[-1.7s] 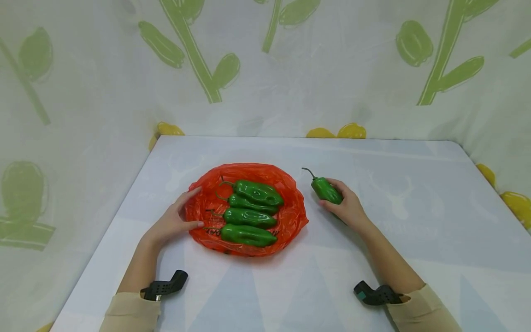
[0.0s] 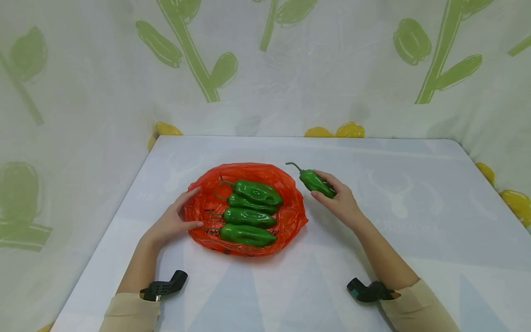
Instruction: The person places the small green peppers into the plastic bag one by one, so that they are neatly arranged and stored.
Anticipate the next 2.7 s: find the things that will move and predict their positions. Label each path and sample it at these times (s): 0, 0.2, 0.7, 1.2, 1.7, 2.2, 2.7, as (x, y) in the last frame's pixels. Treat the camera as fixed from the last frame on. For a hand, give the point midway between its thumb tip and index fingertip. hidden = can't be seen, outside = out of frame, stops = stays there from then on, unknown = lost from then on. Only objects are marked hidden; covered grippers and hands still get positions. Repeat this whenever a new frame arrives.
small green pepper: (316, 183) (310, 183) (296, 185) (288, 185) (278, 184) (256, 194) hidden
right hand: (311, 182) (306, 183) (293, 187) (285, 186) (275, 185) (254, 198) unknown

